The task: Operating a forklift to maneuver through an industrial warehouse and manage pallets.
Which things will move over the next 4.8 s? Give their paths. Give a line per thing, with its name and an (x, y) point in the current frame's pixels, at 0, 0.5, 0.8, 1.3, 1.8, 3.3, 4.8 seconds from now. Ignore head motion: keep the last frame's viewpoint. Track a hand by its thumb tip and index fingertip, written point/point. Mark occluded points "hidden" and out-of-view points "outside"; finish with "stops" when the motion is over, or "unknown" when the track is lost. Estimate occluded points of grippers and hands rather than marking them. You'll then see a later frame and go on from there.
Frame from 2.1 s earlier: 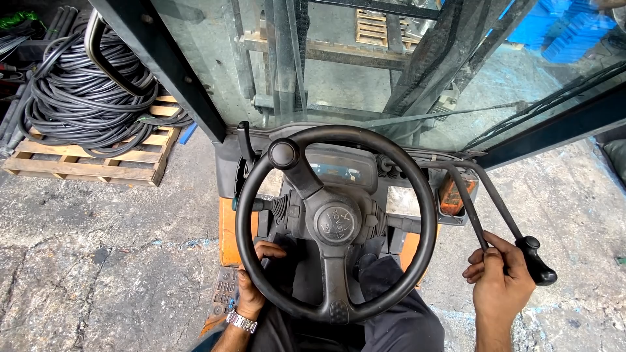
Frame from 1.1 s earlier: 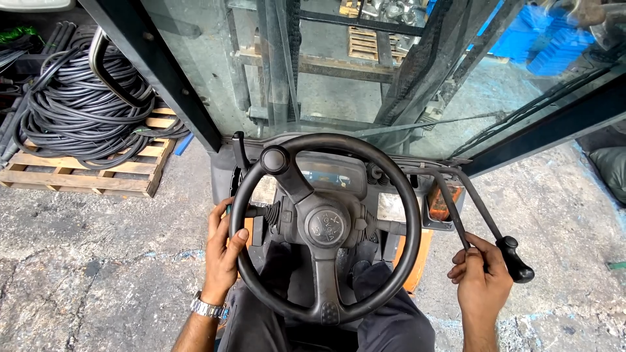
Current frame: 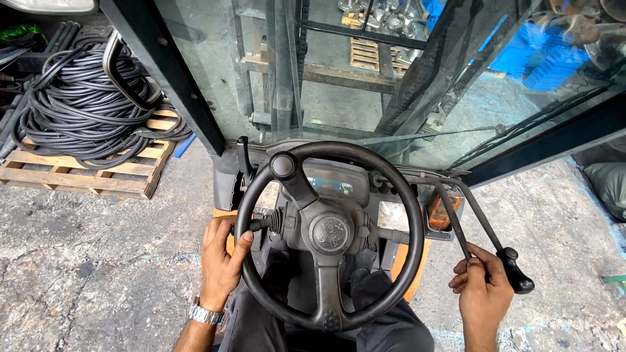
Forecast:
black steering wheel: (330, 234) (329, 233) (333, 223) (332, 235) (325, 233) (328, 229) (339, 246)
short black lift lever: (455, 223) (454, 219) (456, 216) (459, 229) (458, 225) (454, 213) (454, 173)
black direction selector stalk: (259, 224) (263, 221) (265, 219) (269, 216) stops
left hand: (250, 234)/(240, 225) (311, 175)/(287, 139) (303, 177)/(276, 136) (261, 225)/(257, 215) (254, 226)/(247, 218) (424, 196)/(420, 177) (294, 194)/(279, 182)
right hand: (476, 263)/(469, 246) (475, 260)/(468, 245) (477, 261)/(471, 245) (480, 268)/(472, 253) (474, 261)/(467, 250) (476, 254)/(466, 244) (478, 196)/(470, 192)

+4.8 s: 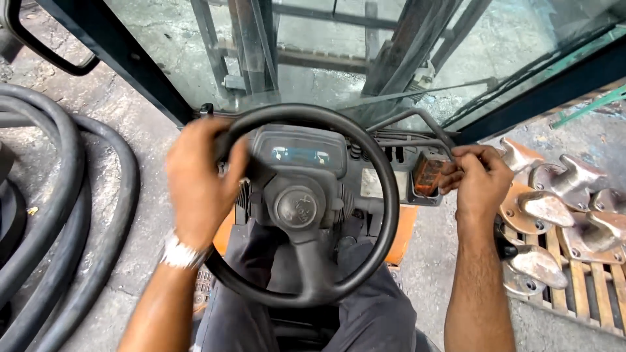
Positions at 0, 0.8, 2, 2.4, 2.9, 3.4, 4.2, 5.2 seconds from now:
black steering wheel: (297, 205) (298, 185) (294, 186) (292, 187) (295, 183) (293, 192) (290, 192) (292, 197)
short black lift lever: (438, 131) (438, 135) (441, 141) (438, 144) (437, 142) (434, 144) stops
left hand: (247, 147)/(228, 131) (257, 129)/(234, 107) (390, 260)/(391, 241) (223, 221)/(209, 203) (226, 156)/(207, 137) (223, 166)/(202, 148) (223, 171)/(201, 151) (223, 175)/(201, 155)
right hand: (463, 156)/(455, 152) (461, 169)/(451, 164) (458, 176)/(449, 170) (456, 179)/(446, 174) (455, 178)/(446, 172) (454, 179)/(444, 174) (458, 186)/(449, 179) (457, 187)/(448, 180)

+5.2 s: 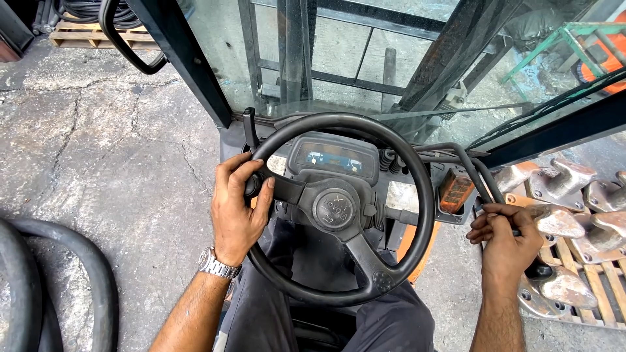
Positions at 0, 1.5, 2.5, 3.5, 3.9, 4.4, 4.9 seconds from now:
black steering wheel: (335, 209) (332, 210) (333, 210) (333, 210) (332, 214) (336, 208) (341, 193)
short black lift lever: (474, 176) (472, 175) (473, 175) (474, 175) (473, 176) (472, 187) (476, 202)
long black tilt lever with double knob: (494, 188) (494, 188) (494, 188) (494, 188) (494, 188) (494, 188) (507, 174)
left hand: (272, 182)/(256, 160) (270, 183)/(252, 162) (269, 182)/(252, 162) (270, 183)/(252, 161) (272, 177)/(256, 156) (268, 191)/(251, 174) (438, 237)/(438, 211)
right hand: (495, 217)/(486, 208) (494, 216)/(484, 207) (495, 216)/(484, 207) (495, 218)/(485, 208) (496, 218)/(486, 209) (493, 227)/(502, 218) (564, 188)/(550, 187)

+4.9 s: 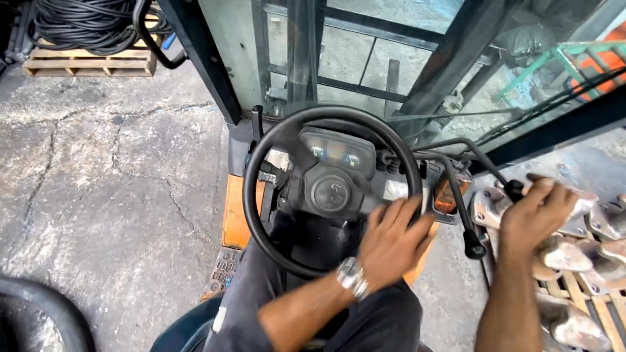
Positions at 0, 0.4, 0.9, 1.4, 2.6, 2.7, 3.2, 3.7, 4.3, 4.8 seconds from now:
black steering wheel: (332, 193) (328, 187) (332, 187) (330, 189) (321, 181) (324, 189) (324, 187) (321, 190) (322, 182) (324, 187)
short black lift lever: (460, 201) (460, 201) (460, 201) (460, 201) (465, 182) (469, 171) (467, 143) (461, 191) stops
long black tilt lever with double knob: (492, 169) (492, 148) (493, 151) (496, 187) (484, 176) (484, 176) (484, 176) (484, 184) (497, 141) (503, 145)
left hand: (425, 233)/(424, 209) (273, 164)/(257, 142) (346, 283)/(341, 261) (374, 292)/(374, 268) (432, 177)/(426, 146) (429, 164)/(424, 134) (415, 149)/(410, 120) (269, 254)/(263, 233) (300, 123)/(285, 97) (284, 121)/(270, 100)
right hand: (544, 183)/(532, 181) (551, 171)/(527, 170) (552, 162)/(531, 164) (532, 210)/(526, 212) (479, 230)/(487, 215) (490, 209)/(494, 202) (497, 165)/(500, 167) (514, 237)/(521, 234) (581, 162)/(560, 158) (578, 154)/(561, 153)

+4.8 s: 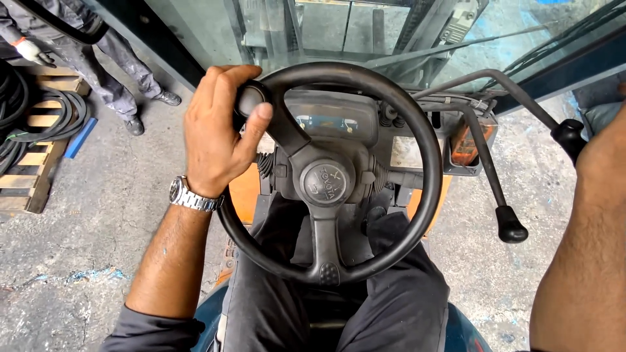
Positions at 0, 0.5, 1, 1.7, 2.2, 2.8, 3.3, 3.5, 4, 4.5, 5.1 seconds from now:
short black lift lever: (487, 163) (487, 163) (487, 163) (485, 103) (480, 106) (483, 143) (471, 182) (476, 171) (492, 121) (485, 164) (485, 164)
long black tilt lever with double knob: (531, 105) (522, 111) (520, 130) (520, 156) (520, 156) (520, 156) (520, 156) (520, 156) (520, 156) (520, 156) (522, 111)
left hand: (269, 101)/(248, 74) (223, 142)/(222, 133) (226, 150)/(223, 141) (256, 113)/(232, 77) (247, 124)/(230, 97) (245, 123)/(224, 93) (246, 152)/(206, 123) (245, 156)/(203, 127) (244, 152)/(215, 126) (241, 155)/(209, 128) (242, 153)/(209, 128)
right hand: (624, 112)/(599, 110) (616, 109)/(598, 110) (590, 144)/(578, 149) (508, 123)/(513, 123) (491, 122)/(501, 126) (498, 177)/(506, 171) (475, 235)/(487, 218) (480, 221)/(491, 205) (521, 141)/(520, 144) (526, 200)/(525, 195) (597, 128)/(566, 127)

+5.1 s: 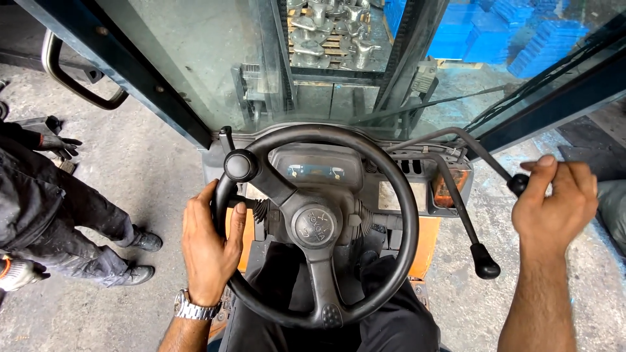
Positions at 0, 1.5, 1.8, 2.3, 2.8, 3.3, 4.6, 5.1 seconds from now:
black steering wheel: (315, 226) (320, 230) (322, 227) (324, 229) (318, 228) (320, 224) (316, 223) (306, 239)
short black lift lever: (461, 205) (468, 206) (465, 210) (461, 227) (461, 224) (463, 221) (469, 217) (453, 209)
long black tilt lever with double knob: (490, 160) (503, 209) (495, 207) stops
left hand: (242, 205)/(213, 183) (232, 203)/(220, 190) (236, 201)/(223, 187) (245, 184)/(223, 171) (252, 162)/(237, 149) (246, 168)/(233, 159) (348, 129)/(348, 113) (434, 273)/(437, 250)
right hand: (552, 175)/(528, 173) (476, 244)/(487, 244) (476, 259)/(488, 254) (472, 282)/(483, 274) (476, 280)/(488, 275) (471, 272)/(484, 263) (514, 290)/(523, 274) (471, 239)/(477, 225)

